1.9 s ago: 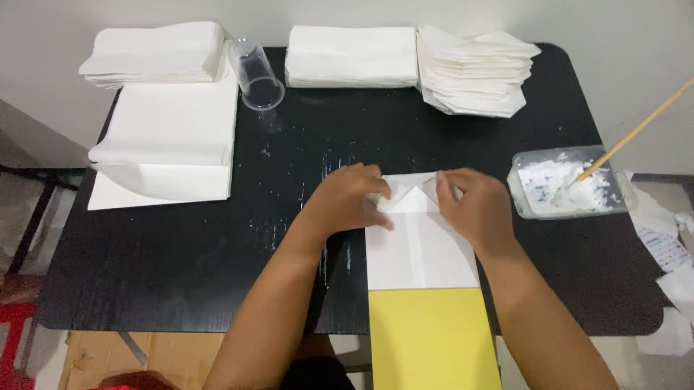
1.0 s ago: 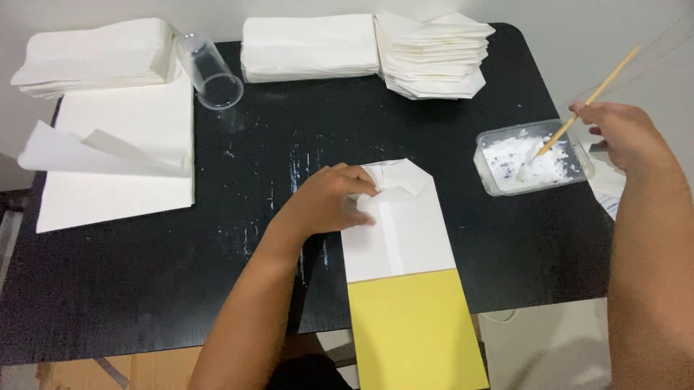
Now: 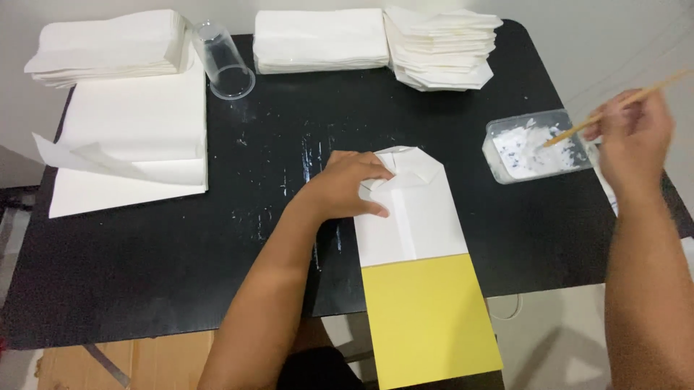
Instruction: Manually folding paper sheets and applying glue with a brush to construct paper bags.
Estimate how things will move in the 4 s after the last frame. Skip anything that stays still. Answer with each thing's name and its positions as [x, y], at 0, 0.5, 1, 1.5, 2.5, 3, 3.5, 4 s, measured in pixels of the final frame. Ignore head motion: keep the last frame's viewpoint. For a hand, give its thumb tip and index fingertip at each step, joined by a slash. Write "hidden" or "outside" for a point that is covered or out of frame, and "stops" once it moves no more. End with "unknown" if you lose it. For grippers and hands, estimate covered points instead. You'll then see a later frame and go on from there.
long wooden glue brush: [613, 110] [544, 79] [473, 104] [472, 108] [473, 106] [485, 101] [474, 106] [475, 102]
left hand: [386, 217]/[393, 181] [423, 213]/[426, 186] [456, 246]/[443, 193] [460, 246]/[442, 200] [463, 252]/[442, 203] stops
right hand: [610, 99]/[611, 107] [585, 47]/[588, 53] [448, 117]/[452, 112] [440, 130]/[442, 124] [443, 131]/[446, 128] [457, 124]/[461, 118] [443, 129]/[449, 126] [458, 116]/[461, 109]

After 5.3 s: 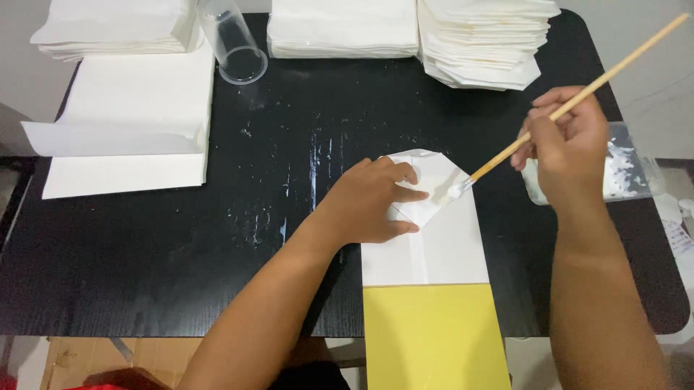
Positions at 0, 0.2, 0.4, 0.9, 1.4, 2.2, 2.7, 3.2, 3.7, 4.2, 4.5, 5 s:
long wooden glue brush: [564, 108] [560, 104] [550, 112] [526, 125] [687, 132] [644, 127] stops
left hand: [416, 232]/[423, 197] [415, 231]/[422, 197] [396, 237]/[414, 183] [398, 239]/[413, 184] [403, 224]/[414, 186] [408, 203]/[419, 192] [405, 191]/[414, 171] [404, 205]/[413, 187] [397, 211]/[396, 193] [391, 214]/[388, 199] [401, 197]/[384, 190] [394, 200]/[409, 190]
right hand: [530, 116]/[534, 108] [525, 115]/[528, 109] [497, 126]/[507, 115] [489, 141]/[492, 132] outside [549, 146]/[540, 118] [442, 195]/[440, 157] [433, 199]/[425, 186] [429, 195]/[417, 181] [435, 196]/[425, 177] [437, 183]/[435, 154] [432, 193]/[428, 185]

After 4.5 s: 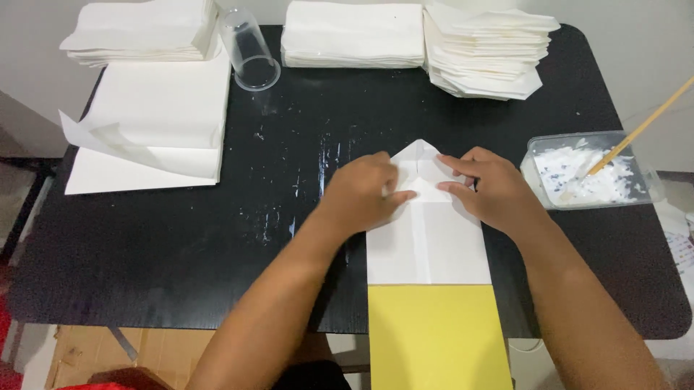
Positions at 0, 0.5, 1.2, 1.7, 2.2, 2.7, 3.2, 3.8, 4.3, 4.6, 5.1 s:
long wooden glue brush: [637, 132] [637, 132] [641, 135] [649, 124] [665, 124] [673, 124] [678, 121] [665, 136] [663, 145] [645, 137] [613, 121]
left hand: [408, 198]/[393, 191] [402, 200]/[417, 191] [395, 200]/[428, 186] [413, 200]/[410, 186] [427, 217]/[426, 195] [429, 216]/[431, 188] [428, 216]/[428, 186] [448, 219]/[438, 166] [446, 219]/[433, 171] [448, 218]/[436, 168] [456, 218]/[439, 164]
right hand: [444, 185]/[441, 157] [439, 194]/[435, 187] [660, 105]/[647, 119] [639, 126]/[649, 137] [680, 110]/[672, 111] outside/[677, 118] outside/[681, 111] [688, 137]/[688, 145] outside/[690, 113] unknown

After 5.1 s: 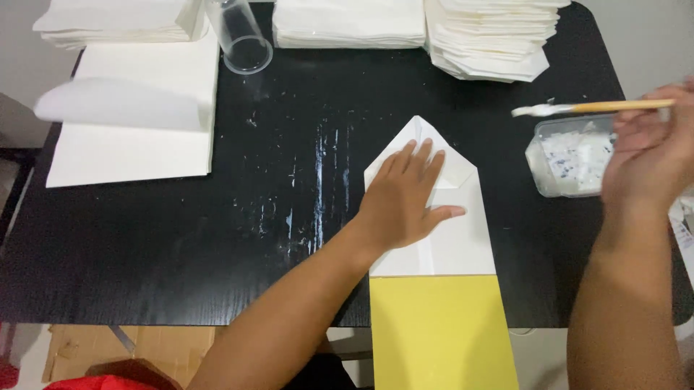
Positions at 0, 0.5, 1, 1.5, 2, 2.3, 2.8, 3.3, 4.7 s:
long wooden glue brush: [629, 105] [516, 107] [521, 100] [521, 98] [537, 98] [540, 101] [551, 107] [543, 108] [573, 112]
left hand: [461, 210]/[442, 153] [470, 213]/[440, 153] [470, 212]/[440, 158] [469, 213]/[440, 155] [468, 211]/[441, 154] [465, 199]/[432, 147] [465, 199]/[429, 152] [464, 200]/[430, 152] [454, 193]/[428, 146]
right hand: [676, 99]/[674, 93] [480, 111]/[490, 110] [481, 107]/[486, 101] [470, 107]/[478, 106] [484, 104]/[492, 101] [487, 104]/[496, 99] [496, 113]/[503, 103] [491, 112]/[497, 108] [518, 123]/[527, 114]

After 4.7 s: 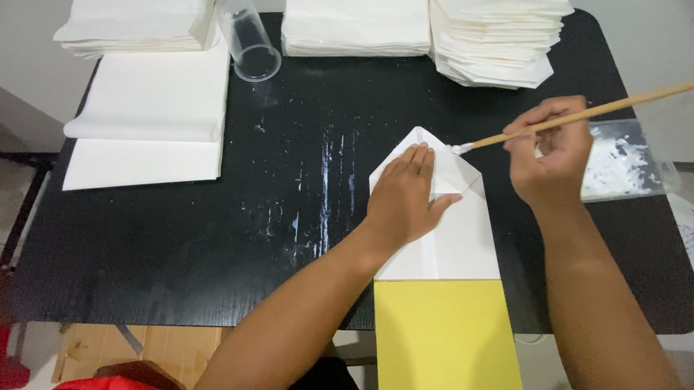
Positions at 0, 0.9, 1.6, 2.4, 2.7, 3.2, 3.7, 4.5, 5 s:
long wooden glue brush: [577, 117] [555, 103] [642, 111] [645, 128] stops
left hand: [460, 197]/[433, 151] [453, 195]/[431, 155] [452, 196]/[434, 155] [430, 178]/[422, 155] [416, 169]/[398, 137] [409, 161]/[400, 128] [403, 150]/[409, 127] [418, 204]/[425, 154] [421, 205]/[426, 167]
right hand: [523, 128]/[532, 119] [504, 103]/[513, 101] [682, 101]/[667, 99] [507, 130]/[509, 116] [435, 172]/[440, 134] [440, 160]/[445, 124] [446, 152]/[442, 121] [450, 159]/[442, 154] [449, 171]/[439, 172]

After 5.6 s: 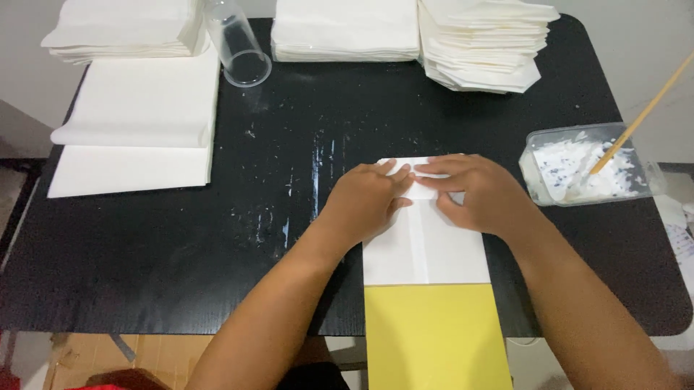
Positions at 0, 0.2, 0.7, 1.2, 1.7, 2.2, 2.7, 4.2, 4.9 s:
white paper bag: [422, 221] [422, 221] [423, 220] [422, 221] [423, 220] [422, 220] [422, 220] [425, 226] [579, 88]
yellow cardboard template: [433, 339] [433, 339] [433, 339] [433, 339] [433, 339] [433, 339] [433, 339] [408, 350] [376, 113]
left hand: [410, 201]/[414, 178] [406, 200]/[414, 184] [402, 204]/[397, 175] [403, 196]/[394, 160] [407, 201]/[403, 168] [405, 189]/[389, 160] [408, 202]/[403, 172] [416, 170]/[405, 137] [351, 127]/[340, 109]
right hand: [443, 185]/[424, 178] [442, 189]/[423, 177] [440, 191]/[424, 179] [432, 190]/[428, 172] [431, 189]/[433, 162] [431, 187]/[432, 155] [427, 191]/[420, 171] [443, 187]/[451, 166] [664, 103]/outside

